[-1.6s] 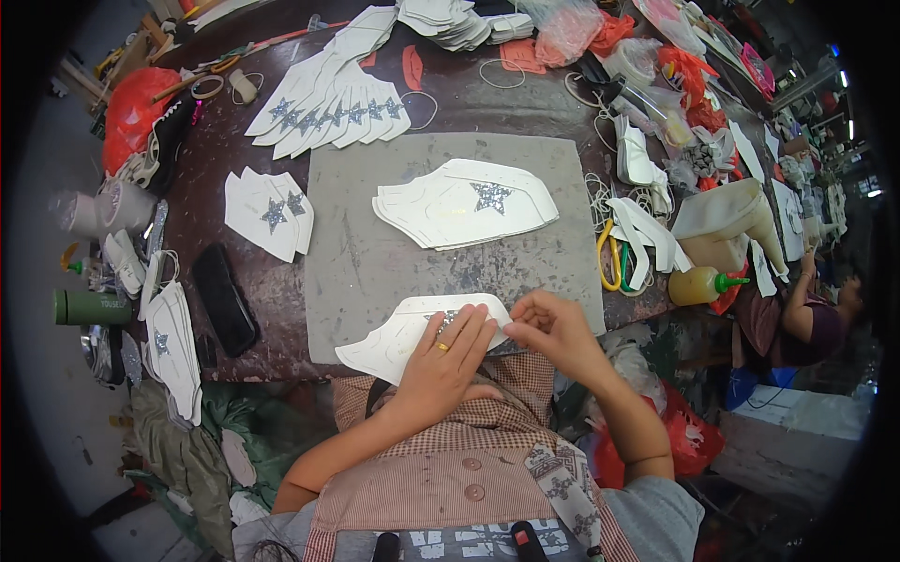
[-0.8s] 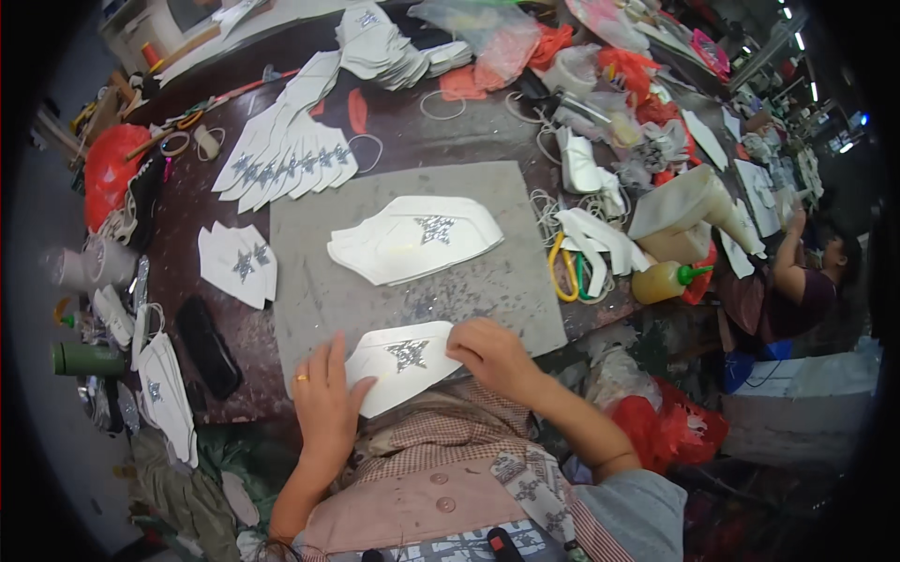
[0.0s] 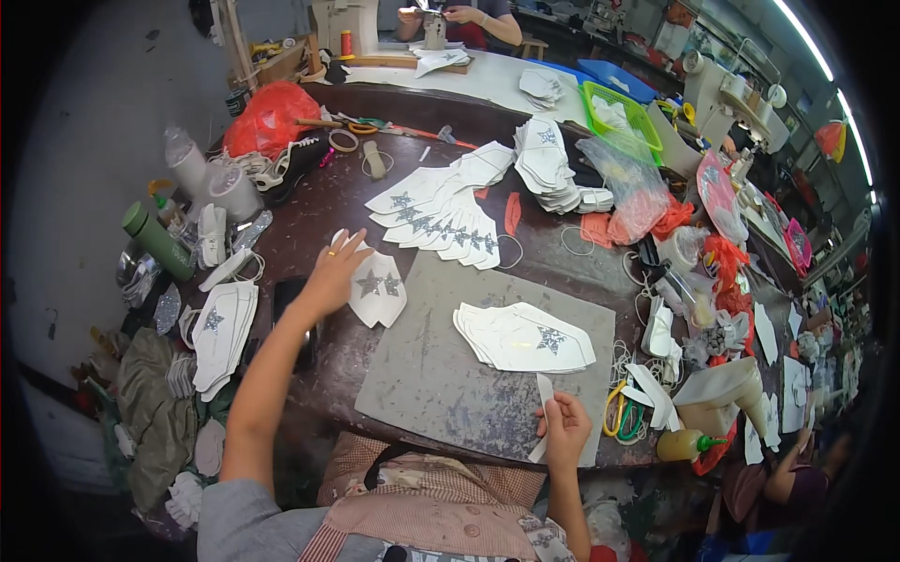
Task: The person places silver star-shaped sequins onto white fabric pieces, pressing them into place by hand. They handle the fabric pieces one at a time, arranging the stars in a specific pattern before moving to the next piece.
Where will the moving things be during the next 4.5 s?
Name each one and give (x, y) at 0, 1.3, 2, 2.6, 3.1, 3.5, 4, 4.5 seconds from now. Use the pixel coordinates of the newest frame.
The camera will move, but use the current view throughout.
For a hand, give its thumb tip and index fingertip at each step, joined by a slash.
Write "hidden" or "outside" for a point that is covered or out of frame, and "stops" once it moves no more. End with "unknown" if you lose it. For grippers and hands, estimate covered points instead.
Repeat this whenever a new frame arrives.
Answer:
white star-decorated shoe panel: (360, 278) (457, 423) (459, 427) (458, 424) (455, 422) (452, 423) (464, 424) (362, 283)
white angled trim strip: (546, 409) (493, 409) (495, 413) (500, 408) (501, 407) (497, 407) (495, 407) (391, 258)
left hand: (346, 280)/(371, 249) (456, 462)/(455, 422) (462, 471)/(455, 423) (467, 472)/(469, 409) (491, 487)/(510, 425) (498, 480)/(517, 423) (447, 431)/(456, 384) (345, 275)/(360, 250)
right hand: (550, 403)/(548, 397) (470, 395)/(474, 397) (477, 396)/(481, 393) (516, 411)/(522, 420) (530, 426)/(535, 428) (523, 436)/(531, 434) (628, 393)/(639, 379) (643, 381)/(647, 376)

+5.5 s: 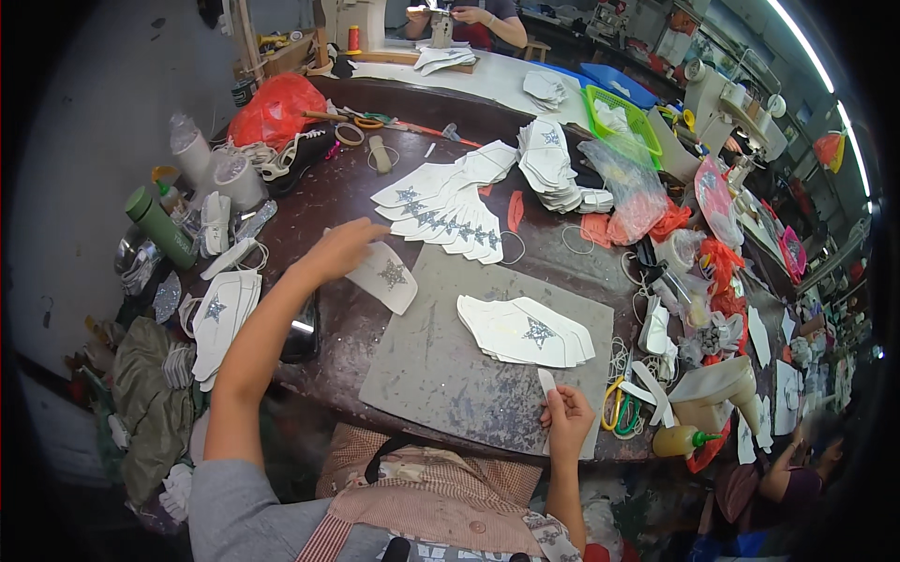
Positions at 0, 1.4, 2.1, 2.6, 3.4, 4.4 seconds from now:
white star-decorated shoe panel: (377, 271) (461, 422) (463, 422) (457, 420) (465, 418) (534, 341)
white angled trim strip: (551, 398) (496, 408) (500, 408) (501, 406) (494, 404) (562, 333)
left hand: (368, 256)/(387, 231) (461, 466)/(454, 424) (467, 471)/(458, 411) (485, 485)/(509, 424) (443, 421)/(454, 385) (509, 365)/(531, 350)
right hand: (552, 392)/(553, 388) (478, 396)/(483, 398) (518, 409)/(524, 416) (531, 423)/(534, 423) (513, 427)/(519, 425) (570, 411)/(573, 406)

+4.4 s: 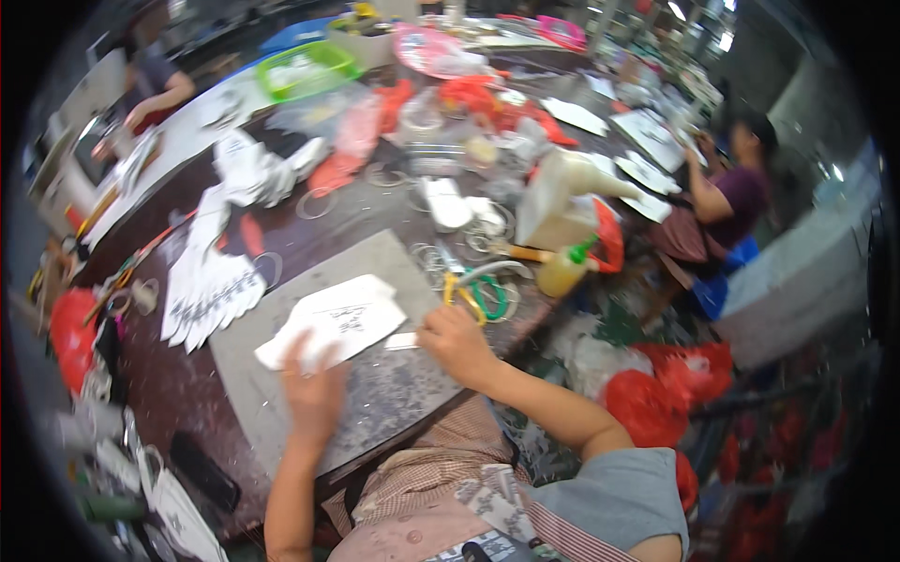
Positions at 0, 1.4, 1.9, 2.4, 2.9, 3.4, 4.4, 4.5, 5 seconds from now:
fanned bunch of white star panels: (211, 292) (233, 301) (234, 307) (202, 300) (189, 389) (199, 399) stops
white star-decorated shoe panel: hidden hidden hidden hidden (224, 428) (229, 430) (351, 448) (351, 447) (364, 446)
white angled trim strip: (419, 340) (387, 390) (386, 391) (372, 384) (368, 386) (357, 388) (362, 396) (353, 417) (364, 412)
left hand: (335, 367)/(332, 343) (210, 278)/(208, 251) (215, 288)/(215, 262) (179, 274)/(175, 257) (171, 418)/(145, 410) (251, 463)/(222, 426) (368, 474)/(356, 452) (380, 475)/(357, 450) (398, 477)/(367, 449)
right hand: (427, 346)/(425, 339) (374, 387)/(377, 388) (373, 387)/(377, 388) (364, 383)/(367, 382) (359, 385)/(362, 384) (353, 386)/(353, 380) (348, 403)/(351, 400) (332, 422)/(339, 419) (335, 420)/(342, 419)

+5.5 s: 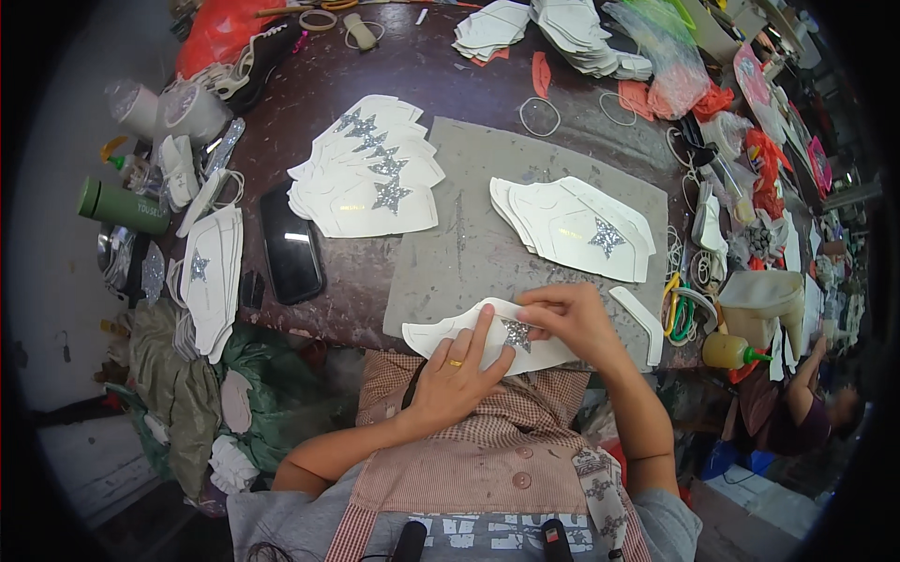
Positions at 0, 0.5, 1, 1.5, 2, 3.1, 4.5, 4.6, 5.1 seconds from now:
white star-decorated shoe panel: (488, 339) (484, 337) (481, 338) (477, 338) (534, 273) (580, 224) stops
white star-decorated shoe panel: (366, 202) (366, 202) (366, 202) (366, 202) (366, 202) (366, 202) (465, 330) stops
white angled trim strip: (529, 313) (529, 315) (531, 313) (532, 317) (579, 264) (617, 204) stops
white angled trim strip: (644, 318) (644, 318) (644, 318) (644, 318) (637, 312) (697, 356) (504, 306) stops
left hand: (499, 392)/(506, 351) (509, 403)/(506, 338) (534, 402)/(544, 335) (528, 390)/(544, 330) (506, 268)/(524, 199) (597, 344)/(629, 309) (483, 383)/(473, 334) stops
right hand: (521, 312)/(523, 310) (551, 312)/(555, 318) (562, 327)/(568, 329) (563, 355)/(571, 350) (625, 321)/(640, 305) (689, 367)/(695, 350) (494, 296)/(498, 296) stops

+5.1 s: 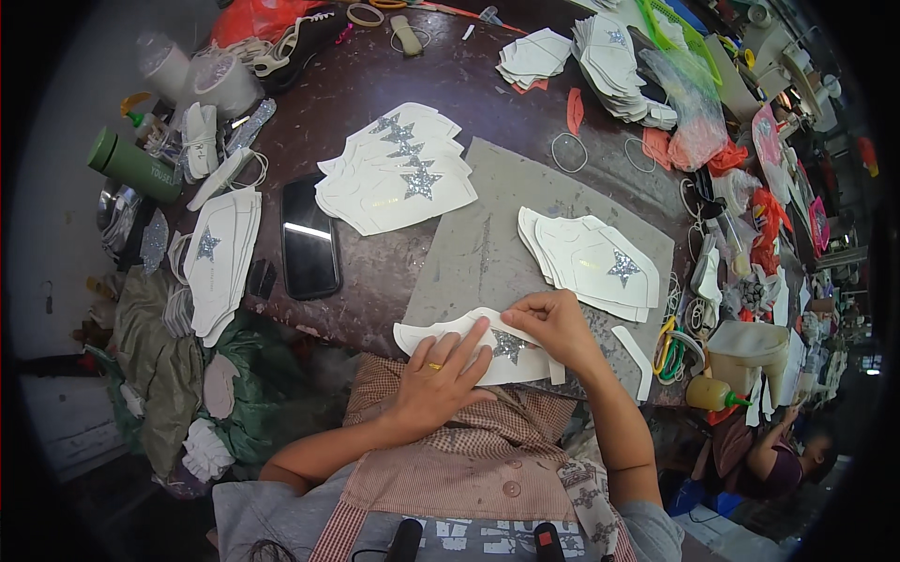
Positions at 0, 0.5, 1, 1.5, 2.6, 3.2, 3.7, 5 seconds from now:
white star-decorated shoe panel: (478, 348) (476, 346) (477, 344) (471, 344) (599, 255) stops
white star-decorated shoe panel: (397, 194) (397, 194) (397, 194) (397, 194) (397, 194) (390, 168) (485, 348) (480, 344)
white angled trim strip: (517, 330) (527, 326) (531, 330) (527, 329) (637, 241) stops
white angled trim strip: (638, 358) (638, 358) (638, 358) (638, 358) (631, 349) (640, 363) (559, 356) (527, 331)
left hand: (490, 398)/(482, 354) (492, 406)/(478, 350) (516, 399)/(528, 336) (519, 412)/(543, 348) (526, 274)/(547, 226) (373, 207)/(375, 181) (486, 391)/(504, 367) (496, 405)/(488, 341)
right hand: (506, 316)/(509, 320) (551, 335)/(553, 345) (544, 340)/(550, 350) (549, 371)/(554, 370) (613, 365)/(623, 359) (643, 376)/(638, 371) (549, 341)/(544, 332) (549, 336)/(555, 343)

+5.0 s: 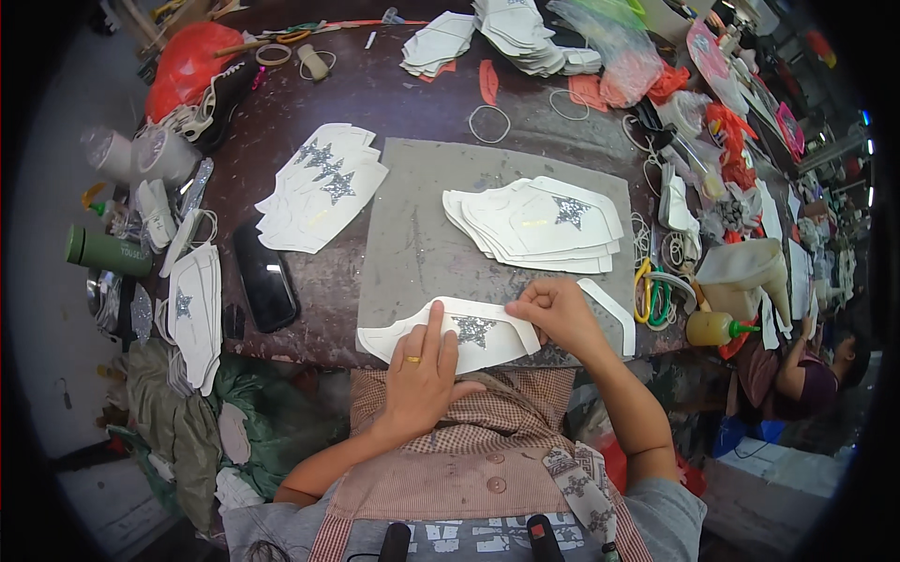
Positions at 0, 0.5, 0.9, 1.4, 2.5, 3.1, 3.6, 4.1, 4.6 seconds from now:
white star-decorated shoe panel: (446, 334) (443, 333) (439, 335) (494, 341) (536, 214) stops
white star-decorated shoe panel: (323, 207) (323, 207) (323, 207) (323, 207) (455, 346) stops
white angled trim strip: (488, 311) (490, 306) (488, 306) (528, 318) (570, 185) stops
white angled trim strip: (616, 309) (616, 309) (616, 309) (605, 300) (561, 313) (493, 321) (493, 320) (502, 308) (498, 312)
left hand: (478, 392)/(449, 330) (501, 395)/(493, 322) (507, 398)/(515, 329) (452, 349)/(456, 287) (471, 390)/(473, 371) (474, 402)/(458, 345) (476, 401)/(460, 347) (473, 406)/(454, 345) (496, 392)/(469, 321)
right hand: (510, 310)/(520, 316) (508, 306)/(517, 314) (528, 343)/(535, 340) (610, 303)/(618, 290) (555, 293)/(551, 291) (467, 313)/(474, 315) (467, 313)/(474, 315) (521, 306)/(530, 311) (515, 314)/(528, 313)

